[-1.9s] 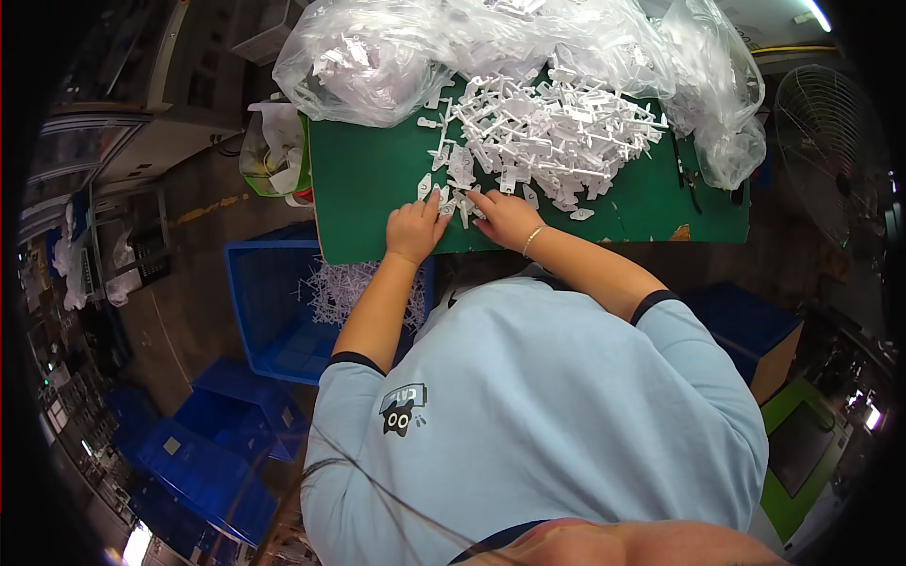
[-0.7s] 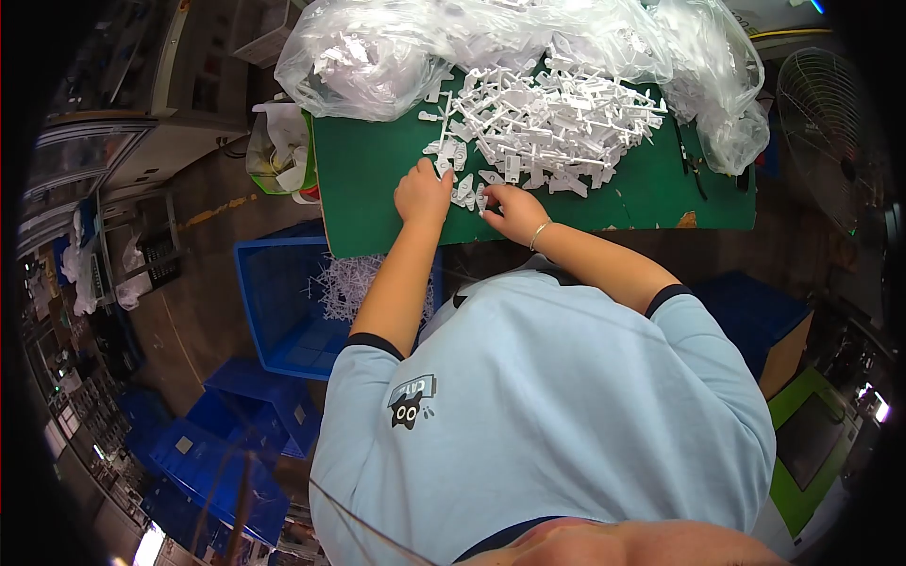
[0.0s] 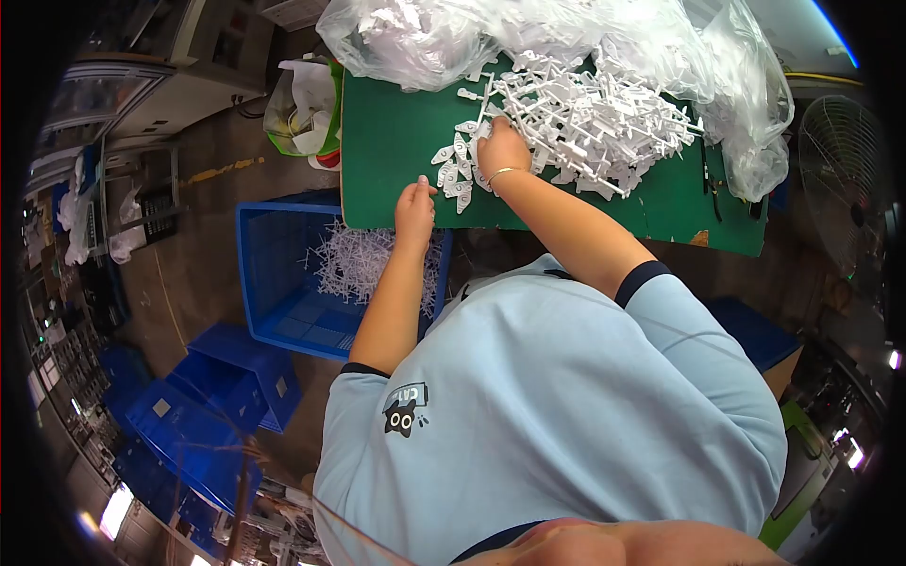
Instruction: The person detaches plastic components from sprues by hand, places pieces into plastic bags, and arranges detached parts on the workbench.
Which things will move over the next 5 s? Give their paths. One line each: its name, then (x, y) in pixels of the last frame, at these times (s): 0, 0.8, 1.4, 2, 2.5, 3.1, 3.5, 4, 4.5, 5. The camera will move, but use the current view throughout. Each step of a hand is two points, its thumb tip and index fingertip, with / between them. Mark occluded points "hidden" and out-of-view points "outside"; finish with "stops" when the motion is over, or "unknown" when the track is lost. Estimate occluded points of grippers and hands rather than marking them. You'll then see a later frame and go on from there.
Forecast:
long white plastic sprue: (486, 99) (486, 99) (486, 99) (486, 99) (484, 104) (493, 88) (485, 98) (469, 113) stops
white plastic sprue with tabs: hidden hidden (536, 221) (529, 218) (539, 213) (540, 212) (549, 212) (555, 204) hidden hidden
handful of small white plastic clips: hidden (442, 202) (426, 183) hidden hidden hidden hidden (455, 152) (457, 159) (459, 165)
left hand: (422, 177)/(434, 193) (439, 182)/(448, 185) (439, 171)/(441, 178) (503, 123)/(500, 122) (486, 136)/(497, 127) (496, 107)/(491, 104) (492, 115)/(489, 121) (466, 143)/(456, 148) (540, 212)/(538, 202) (500, 159)/(476, 159)
right hand: (486, 139)/(497, 131) (484, 170)/(494, 162) (492, 167)/(491, 165) (536, 240)/(527, 239) (549, 200)/(545, 199) (544, 203)/(544, 195) (551, 195)/(551, 184) (557, 193)/(562, 200) (528, 183)/(526, 193) (547, 184)/(539, 198)

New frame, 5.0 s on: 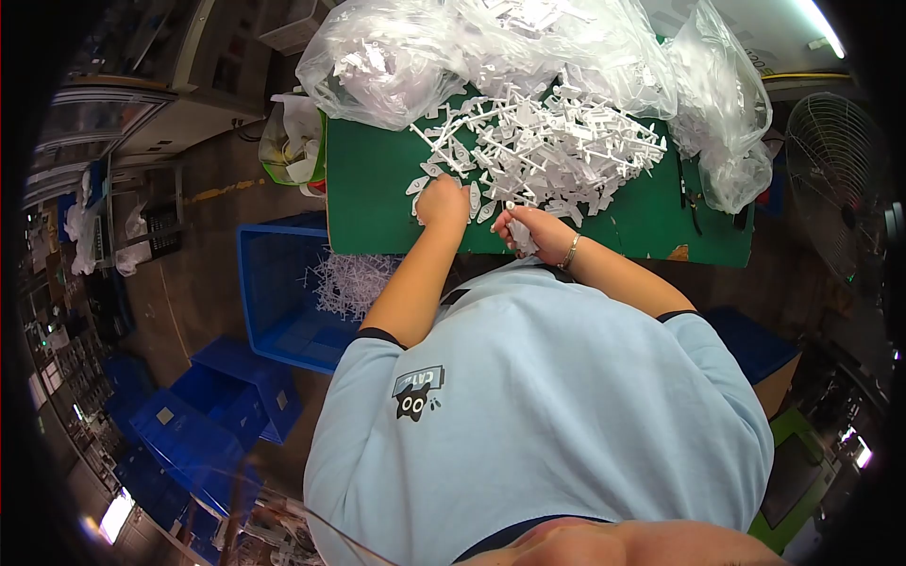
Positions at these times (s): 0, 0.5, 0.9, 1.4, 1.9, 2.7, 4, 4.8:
clear plastic bag of small white parts: (375, 65) (375, 65) (375, 65) (375, 65) (375, 55) (363, 24) (372, 48) (371, 37)
handful of flat white plastic pieces: (521, 236) (535, 236) (578, 117) hidden hidden hidden hidden hidden
handful of small white plastic clips: (427, 197) (429, 203) (358, 107) (366, 47) hidden hidden hidden hidden
left hand: (468, 188)/(446, 189) (442, 207)/(443, 199) (364, 96)/(358, 83) (373, 48)/(361, 34) (332, 90)/(332, 98) (261, 40)/(279, 32) (406, 97)/(414, 82) (368, 186)/(376, 178)
right hand: (505, 212)/(499, 226) (529, 201)/(516, 225) (570, 79)/(549, 87) outside (421, 45)/(423, 38) outside (455, 74)/(461, 86) (526, 26)/(507, 15)

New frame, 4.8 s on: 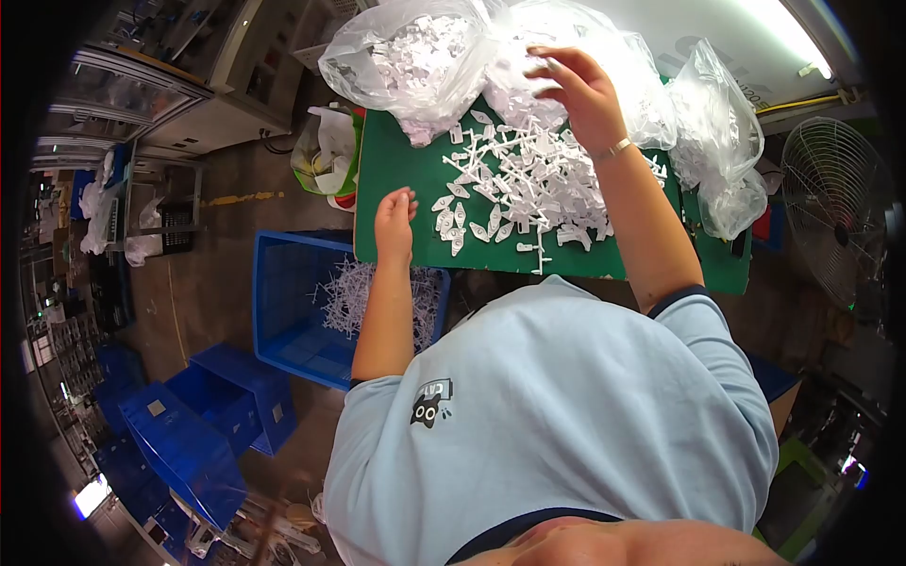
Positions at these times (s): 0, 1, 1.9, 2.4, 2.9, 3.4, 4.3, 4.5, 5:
tangled pile of white plastic sprues: (552, 180) (552, 180) (552, 180) (589, 176) (583, 177) (571, 178) stops
left hand: (403, 194)/(409, 189) (489, 233)/(489, 204) (530, 197)/(504, 197) (495, 161)/(456, 180) (529, 151)/(499, 155) (507, 157)/(488, 155) (571, 248)/(565, 244) (587, 253)/(593, 261) (558, 246)/(562, 261)
right hand: (555, 63)/(541, 54) (530, 270)/(528, 237) (604, 260)/(605, 253) (654, 189)/(670, 168) (639, 173)/(647, 150) (638, 173)/(647, 154) (622, 250)/(627, 243) (620, 262)/(624, 256) (590, 253)/(594, 245)

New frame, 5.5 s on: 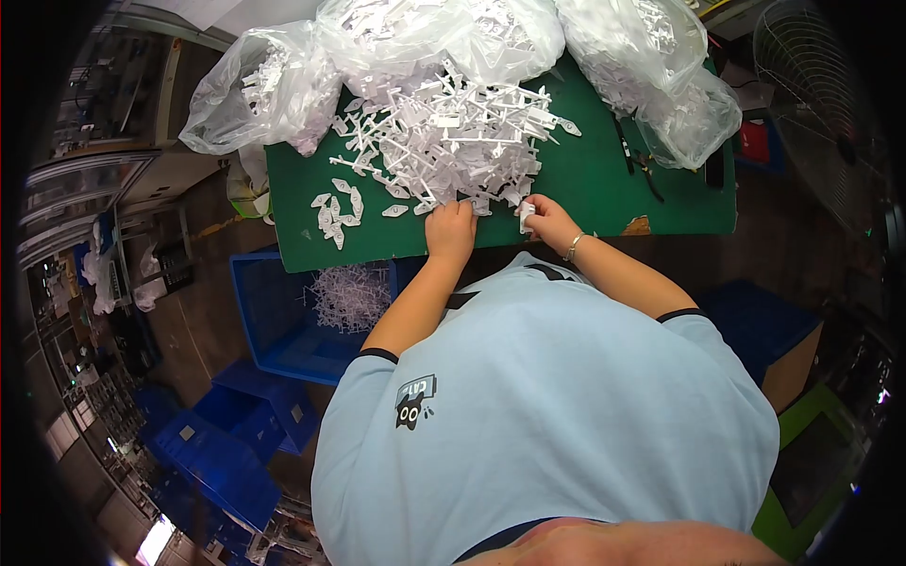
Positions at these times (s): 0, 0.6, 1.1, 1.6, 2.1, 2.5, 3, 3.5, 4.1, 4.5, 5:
handful of small white plastic clips: hidden (429, 239) (390, 236) (358, 233) (332, 232) (408, 232) (436, 223) (464, 214) (464, 239) (470, 236) (485, 241)
left hand: (474, 217)/(468, 208) (432, 234)/(433, 216) (463, 223)/(460, 208) (463, 220)/(456, 214) (344, 218)/(335, 223) (417, 220)/(409, 222) (487, 217)/(475, 200) (473, 217)/(468, 212) (453, 225)/(462, 218) (460, 213)/(479, 213) (481, 222)/(484, 222)
right hand: (523, 221)/(519, 212) (493, 220)/(494, 216) (475, 211)/(479, 200) (496, 217)/(499, 205) (489, 214)/(494, 200) (515, 220)/(524, 212) (513, 206)/(516, 195) (530, 205)/(537, 197) (515, 208)/(525, 198) (516, 224)/(525, 212) (516, 209)/(518, 208)

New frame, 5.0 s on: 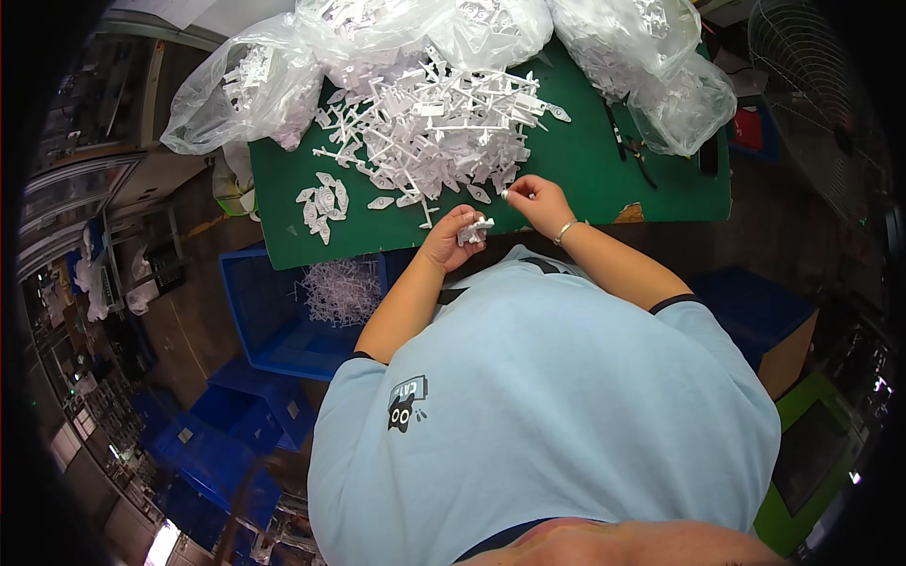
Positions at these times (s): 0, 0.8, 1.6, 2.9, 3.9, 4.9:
handful of small white plastic clips: (473, 232) hidden hidden (437, 221) hidden hidden
handful of flat white plastic pieces: hidden (524, 175) (535, 203) (508, 200) (448, 197) (420, 12)
left hand: (468, 212)/(472, 213) (489, 207)/(480, 186) (484, 200)/(475, 185) (454, 215)/(452, 218) (409, 214)/(399, 217) (219, 100)/(221, 110)
right hand: (504, 198)/(507, 197) (524, 187)/(532, 164) (542, 200)/(548, 184) (514, 208)/(512, 184) (447, 210)/(455, 193) outside

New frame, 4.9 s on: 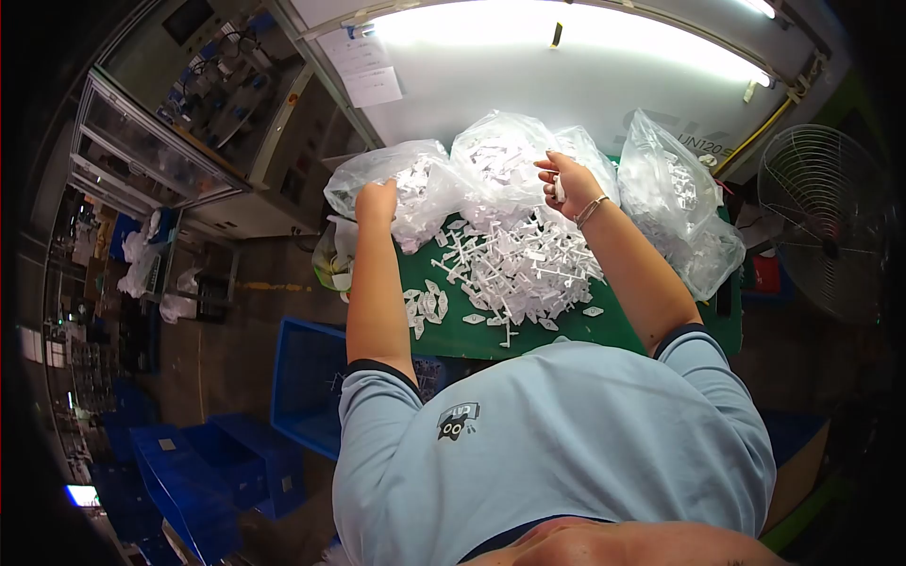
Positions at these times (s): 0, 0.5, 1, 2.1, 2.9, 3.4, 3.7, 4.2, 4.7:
bunch of white diamond-shaped pieces: hidden hidden hidden hidden (516, 340) (434, 300) (441, 299) hidden hidden
left hand: (393, 188)/(387, 196) (391, 214)/(395, 213) (477, 323)/(472, 310) (546, 331)/(546, 325) (506, 322)/(523, 321) (419, 296)/(422, 296) (427, 271)/(428, 266) (468, 244)/(458, 258) (466, 233)/(469, 251)
right hand: (549, 151)/(538, 164) (580, 116)/(557, 123) (620, 310)/(626, 297) (597, 322)/(596, 313) (524, 330)/(524, 321) (537, 331)/(540, 329) (542, 338)/(545, 336) (546, 341)/(546, 336) (534, 335)/(527, 307)

